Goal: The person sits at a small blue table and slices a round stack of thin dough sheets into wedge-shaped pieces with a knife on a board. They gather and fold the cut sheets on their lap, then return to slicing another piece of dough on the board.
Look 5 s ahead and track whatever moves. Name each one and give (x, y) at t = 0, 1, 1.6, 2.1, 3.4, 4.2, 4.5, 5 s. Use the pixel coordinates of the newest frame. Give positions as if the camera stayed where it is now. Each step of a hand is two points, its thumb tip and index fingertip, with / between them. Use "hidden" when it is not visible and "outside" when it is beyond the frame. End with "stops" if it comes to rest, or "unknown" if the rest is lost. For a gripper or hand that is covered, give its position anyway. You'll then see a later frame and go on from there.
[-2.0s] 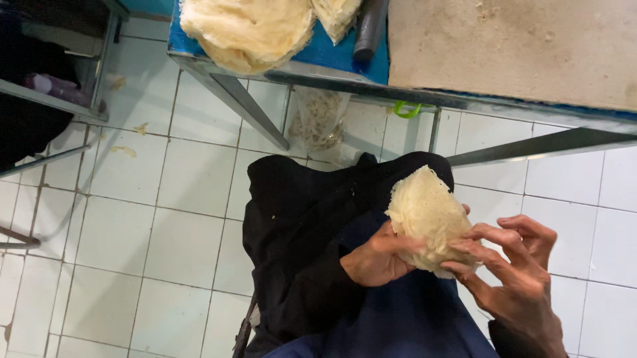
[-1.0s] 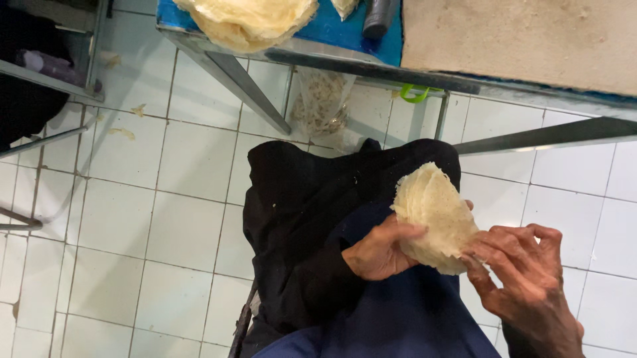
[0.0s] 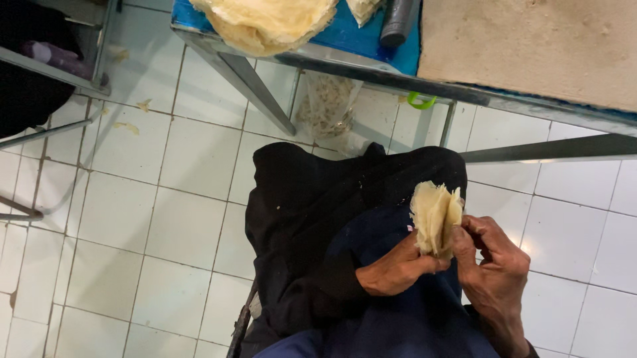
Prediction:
stack of wedge-cut thin dough sheets: (435, 217) (445, 221) (447, 219) (439, 213) (436, 226) (422, 221) (428, 222) (425, 209)
left hand: (446, 263)/(458, 240) (453, 270)/(461, 230) (446, 257)/(455, 232) (434, 232)/(449, 228) (399, 199)/(422, 182) (413, 210)/(439, 201) (410, 202)/(440, 193) (424, 215)/(437, 189)
right hand: (455, 228)/(457, 219) (455, 228)/(462, 220) (468, 229)/(464, 236) (447, 230)/(454, 221) (492, 236)/(496, 236) (460, 232)/(452, 229) (447, 254)/(460, 239) (420, 243)/(442, 229)

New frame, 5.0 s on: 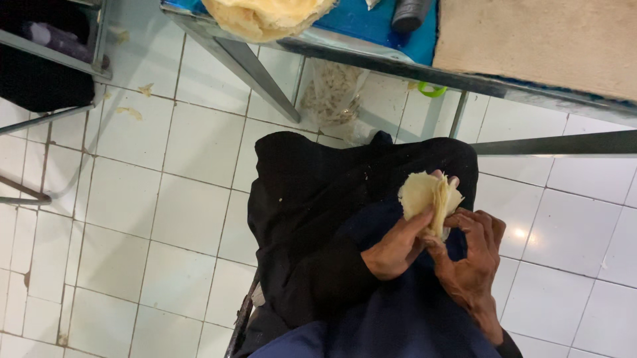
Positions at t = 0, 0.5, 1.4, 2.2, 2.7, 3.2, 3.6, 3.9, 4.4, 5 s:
stack of wedge-cut thin dough sheets: (431, 201) (435, 205) (434, 215) (427, 207) (440, 202) (437, 203) (432, 209) (423, 206) (421, 207) (428, 210)
left hand: (431, 207)/(444, 181) (428, 204)/(441, 185) (427, 208)/(445, 199) (416, 201)/(438, 196) (424, 206)/(443, 211) (423, 211)/(440, 213) (402, 191)/(429, 175) (395, 188)/(411, 170) (404, 190)/(428, 175) (405, 197)/(426, 184)
right hand: (425, 236)/(448, 222) (457, 223)/(464, 217) (521, 229)/(519, 218) (438, 230)/(450, 211) (437, 219)/(451, 205) (437, 217)/(447, 208) (471, 220)/(466, 209) (519, 230)/(513, 208) (467, 218)/(455, 201) (456, 213)/(452, 199)

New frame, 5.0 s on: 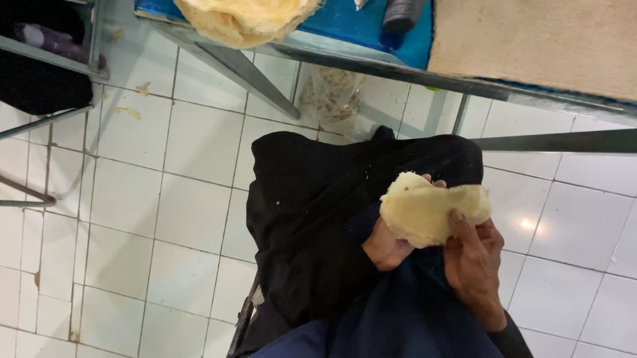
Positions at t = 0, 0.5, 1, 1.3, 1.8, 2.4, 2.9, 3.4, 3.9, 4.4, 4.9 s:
stack of wedge-cut thin dough sheets: (430, 209) (433, 211) (444, 209) (435, 210) (422, 219) (419, 228) (416, 224) (414, 223) (423, 226) (416, 237) (416, 232)
left hand: (406, 195)/(428, 181) (409, 192)/(435, 181) (384, 187)/(439, 191) (420, 200)/(436, 185) (429, 234)/(443, 208) (402, 198)/(422, 200) (405, 203)/(422, 201) (410, 207)/(418, 202) (409, 213)/(422, 205) (407, 214)/(430, 219) (408, 212)/(413, 208)
right hand: (459, 212)/(455, 197) (460, 221)/(456, 210) (468, 218)/(463, 204) (459, 223)/(452, 212) (454, 235)/(472, 212) (425, 248)/(433, 231) (435, 233)/(428, 220) (440, 235)/(442, 222) (428, 238)/(438, 230) (427, 256)/(428, 243) (428, 268)/(438, 259)

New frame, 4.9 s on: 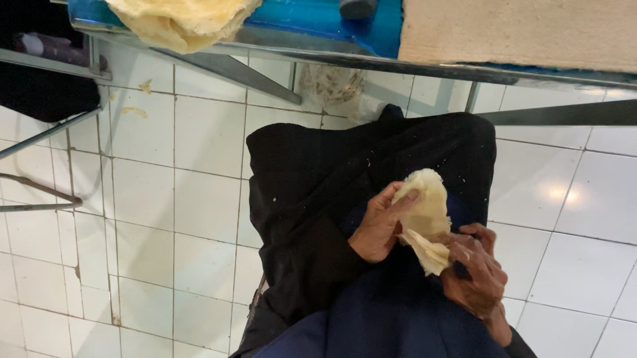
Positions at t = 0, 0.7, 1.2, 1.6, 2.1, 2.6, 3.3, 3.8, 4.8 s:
stack of wedge-cut thin dough sheets: (424, 216) (439, 222) (422, 207) (408, 200) (406, 205) (419, 204) (406, 203) (410, 205) (426, 191)
left hand: (414, 195)/(420, 191) (424, 212)/(434, 205) (417, 207)/(424, 191) (391, 196)/(405, 180) (386, 173)/(411, 175) (400, 185)/(414, 173) (400, 175)/(432, 172) (401, 171)/(439, 175) (412, 162)/(463, 167)
right hand: (438, 252)/(446, 244) (454, 220)/(462, 206) (442, 220)/(457, 192) (414, 239)/(436, 208) (402, 249)/(423, 212) (418, 234)/(429, 211) (408, 233)/(419, 210) (418, 226)/(424, 204) (446, 204)/(445, 184)

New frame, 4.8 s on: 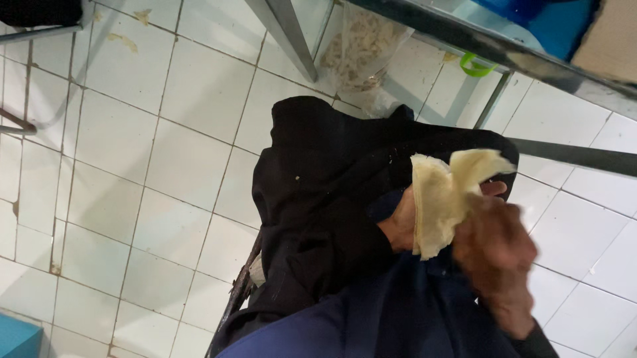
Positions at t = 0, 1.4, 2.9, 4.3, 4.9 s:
left hand: (431, 167)/(476, 183) (443, 171)/(490, 192) (435, 166)/(470, 176) stops
right hand: (463, 216)/(469, 197) (449, 224)/(454, 209) (416, 246)/(436, 225) (438, 240)/(445, 224) (439, 239)/(444, 227)

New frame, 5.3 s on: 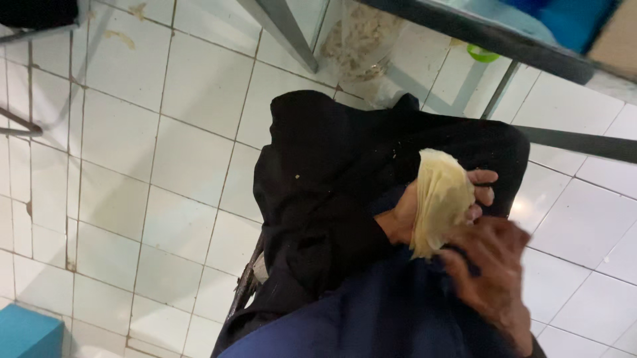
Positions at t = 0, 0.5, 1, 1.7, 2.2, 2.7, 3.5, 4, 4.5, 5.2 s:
stack of wedge-cut thin dough sheets: (440, 201) (441, 220) (445, 232) (471, 222) (458, 222) (473, 209) (453, 209) (466, 216) (497, 259) (533, 252)
left hand: (444, 161)/(487, 182) (445, 185)/(477, 208) (459, 202)/(478, 236) (446, 219)/(459, 192) (435, 228)/(444, 192) (448, 206)/(457, 188) (438, 214)/(446, 198) (440, 217)/(461, 191) (448, 218)/(478, 217) (480, 228)/(523, 223)
right hand: (440, 248)/(452, 226) (459, 214)/(472, 207) (458, 229)/(468, 189) (491, 215)/(487, 211) (477, 213)/(478, 221) (498, 209)/(497, 199) (474, 202)/(461, 181) (465, 222)/(478, 204) (485, 264)/(511, 257) (523, 254)/(556, 245)

